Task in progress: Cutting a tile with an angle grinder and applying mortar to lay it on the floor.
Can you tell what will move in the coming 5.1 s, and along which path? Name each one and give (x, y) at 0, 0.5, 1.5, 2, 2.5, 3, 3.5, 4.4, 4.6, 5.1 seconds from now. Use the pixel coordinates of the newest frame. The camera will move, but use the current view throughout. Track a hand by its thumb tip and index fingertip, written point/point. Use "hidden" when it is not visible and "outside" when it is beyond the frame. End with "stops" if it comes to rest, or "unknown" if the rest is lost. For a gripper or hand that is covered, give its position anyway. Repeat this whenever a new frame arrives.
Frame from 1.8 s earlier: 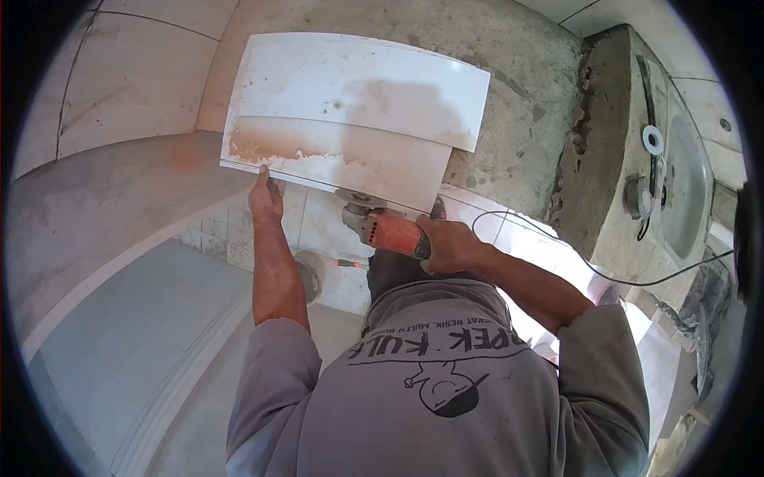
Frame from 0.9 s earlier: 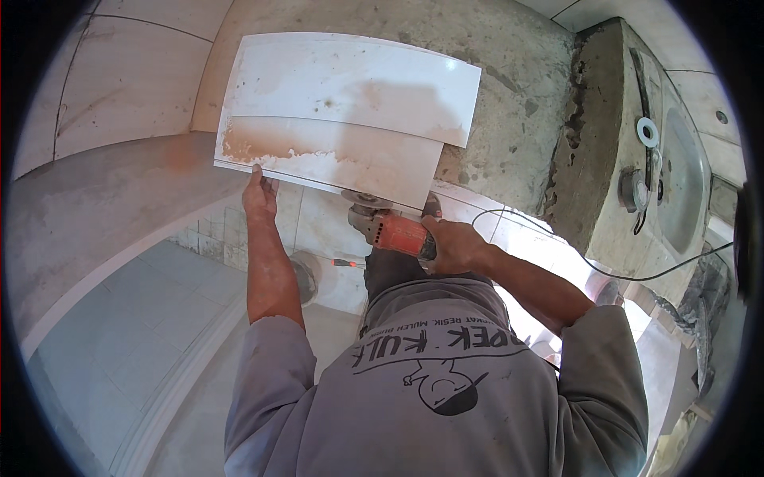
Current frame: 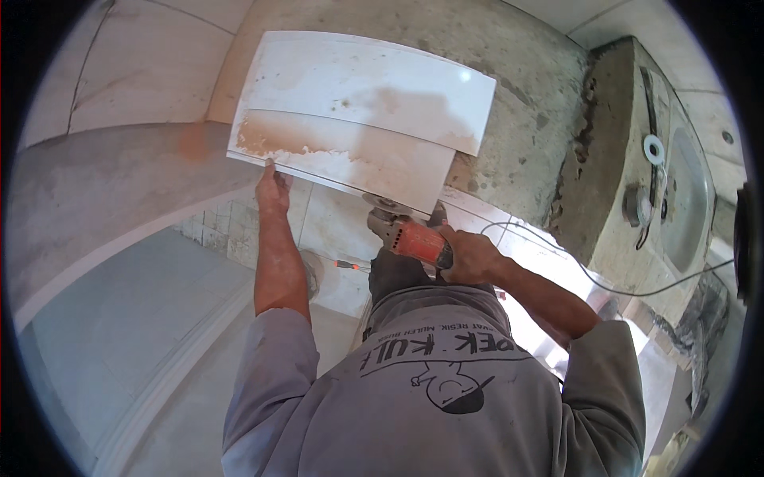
red angle grinder: (417, 241) (420, 241) (457, 217) (461, 204) (466, 190) (448, 191) (311, 220) (276, 184) stops
thin tile strip: (325, 182) (325, 182) (325, 182) (312, 168) (326, 179) (343, 239) (311, 277) (253, 284) (258, 284) (260, 292)
black power cord: (600, 285) (600, 296) (636, 325) (643, 324) (653, 324) (664, 329) (690, 320) hidden hidden hidden
left hand: (269, 160)/(274, 159) (277, 161)/(283, 156) (295, 163)/(310, 152) (292, 165)/(307, 157) (308, 178)/(327, 164) (307, 221)/(325, 217) (297, 256)/(313, 243) (249, 268)/(263, 262) (253, 269)/(266, 264) (255, 276)/(267, 272)
right hand: (445, 270)/(446, 239) (454, 276)/(454, 239) (477, 267)/(478, 225) (476, 253)/(480, 212) (477, 240)/(479, 198) (466, 243)/(466, 204) (341, 253)/(340, 217) (296, 212)/(304, 186) (294, 212)/(301, 180) (290, 214)/(298, 181)

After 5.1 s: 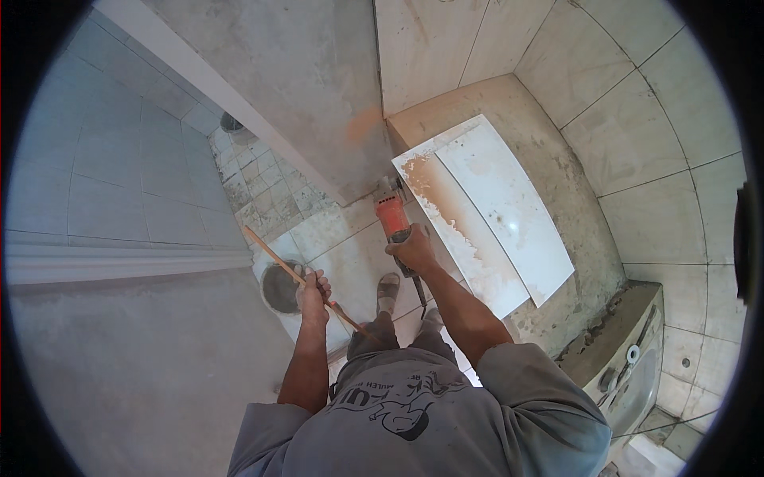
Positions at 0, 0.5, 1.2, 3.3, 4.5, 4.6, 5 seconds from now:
red angle grinder: (392, 216) (392, 215) (380, 235) (590, 298) (586, 458) (582, 465) outside
thin tile strip: (306, 285) (307, 283) (311, 283) (516, 293) (576, 403) (578, 390) (556, 297)
black power cord: hidden hidden hidden (537, 419) (555, 457) (553, 462) (562, 470)
left hand: (308, 268)/(320, 274) (311, 268)/(323, 275) (319, 270)/(332, 271) (527, 305)/(513, 303) (572, 425)/(567, 410) (579, 413)/(575, 399) (599, 256)/(597, 269)
right hand: (390, 251)/(410, 232) (388, 249)/(409, 232) (382, 277)/(400, 253) (553, 314)/(564, 313) (581, 457)/(588, 442) (577, 462)/(582, 450) outside

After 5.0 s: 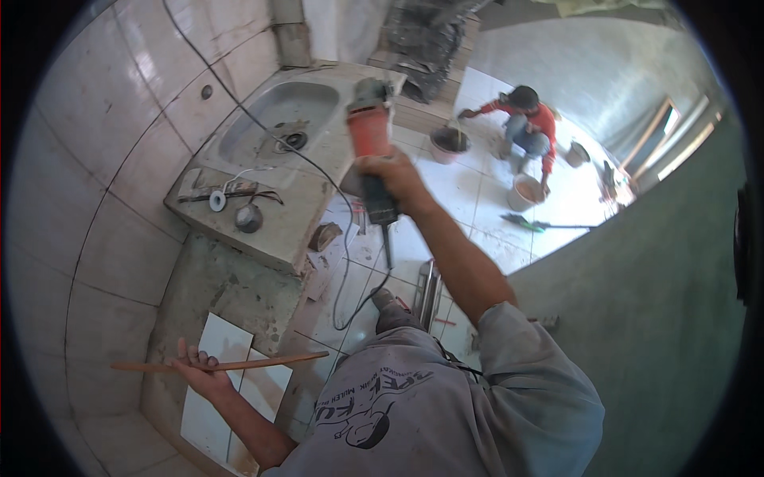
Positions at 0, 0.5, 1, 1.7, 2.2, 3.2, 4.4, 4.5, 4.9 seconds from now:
red angle grinder: (371, 137) (384, 73) (351, 71) (345, 71) (350, 66) hidden hidden hidden hidden
thin tile strip: (221, 366) (248, 322) (258, 299) (267, 238) (273, 220) (440, 162) (444, 336) (450, 336) (463, 350)
black power cord: (346, 209) (368, 194) (363, 170) (352, 186) (342, 199) stops
left hand: (170, 361)/(180, 341) (181, 358)/(187, 335) (186, 356)/(193, 333) (191, 286)/(202, 261) (205, 265)/(216, 240) (286, 175)/(281, 178) (257, 209)/(245, 204) unknown
right hand: (360, 162)/(365, 163) (386, 90)/(397, 79) (362, 82)/(365, 71) (353, 81)/(360, 72) (356, 78)/(364, 65) (432, 145)/(431, 153) (435, 350)/(438, 354) (442, 347)/(444, 352) (461, 360)/(468, 362)

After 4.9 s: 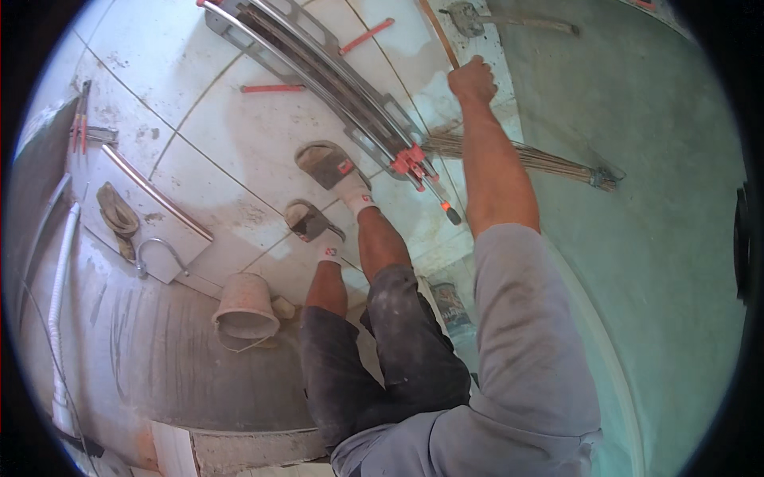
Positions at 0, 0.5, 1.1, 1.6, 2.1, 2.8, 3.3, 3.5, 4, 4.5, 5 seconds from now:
thin tile strip: (451, 57) (428, 17) (428, 17) (428, 17) (428, 17) (428, 17) (428, 17) (428, 17) (428, 17) hidden hidden
stick hand broom: (531, 157) (520, 164) (468, 73) (426, 64) (381, 59) hidden hidden hidden hidden hidden hidden
right hand: (461, 74)/(474, 67) (561, 194)/(567, 174) (482, 154)/(491, 137) (441, 148)/(454, 143) (409, 144)/(429, 129) unknown

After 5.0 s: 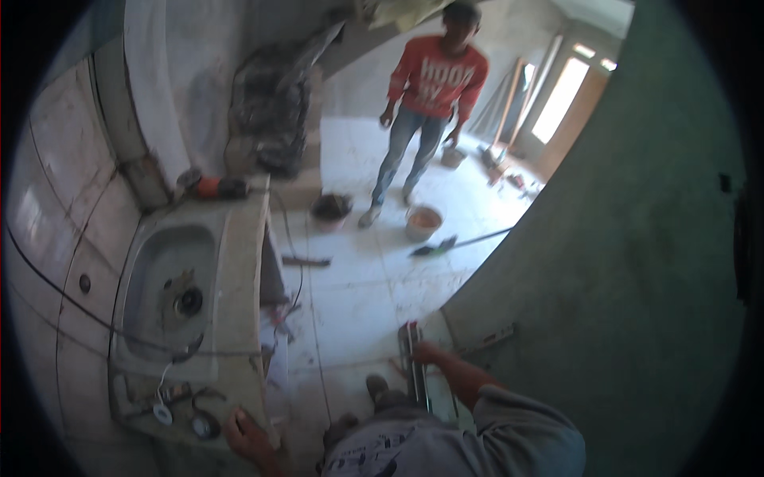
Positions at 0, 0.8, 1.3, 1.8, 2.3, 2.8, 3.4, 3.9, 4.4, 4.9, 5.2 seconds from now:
black power cord: (263, 353) (268, 365) (314, 352) (306, 327) (230, 299) (187, 134) (174, 156) (206, 188) (228, 218) stops
left hand: (238, 416)/(235, 414) (264, 457)/(259, 455) (312, 365)/(305, 364) (233, 325)/(247, 325) (204, 414)/(205, 400) (199, 469)/(198, 457) (205, 431)/(206, 426) (195, 374)/(196, 378) (202, 287)/(202, 290) (205, 326)/(204, 330) (225, 373)/(222, 371)
right hand: (407, 360)/(414, 354) (276, 374)/(269, 363) (321, 354)/(322, 354) (350, 325)/(354, 325) (252, 245)/(253, 247) (223, 125)/(240, 132) (190, 144)/(195, 149) (217, 179)/(220, 174) (267, 211)/(266, 199) (287, 227)/(284, 213) (267, 232)/(260, 210)

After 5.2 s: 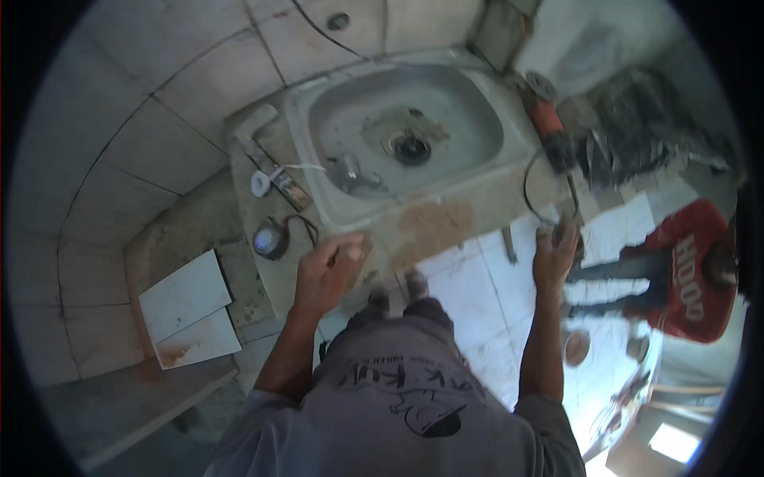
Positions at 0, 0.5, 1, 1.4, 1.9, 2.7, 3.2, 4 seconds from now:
plain white tile: (185, 296) (185, 296) (185, 296) (185, 296) (187, 298) (188, 305) (283, 376) (376, 476)
left hand: (354, 255)/(356, 245) (289, 313)/(289, 301) (228, 337)/(229, 330) (167, 331)/(165, 329) (161, 314)/(157, 314) (150, 306)/(163, 310) (172, 309)/(189, 307) (298, 399)/(298, 391)
right hand: (541, 236)/(564, 218) (417, 230)/(419, 205) (275, 321)/(260, 304) (239, 292)/(247, 278) (234, 275)/(251, 268) (160, 317)/(176, 308) (267, 453)/(298, 418) outside

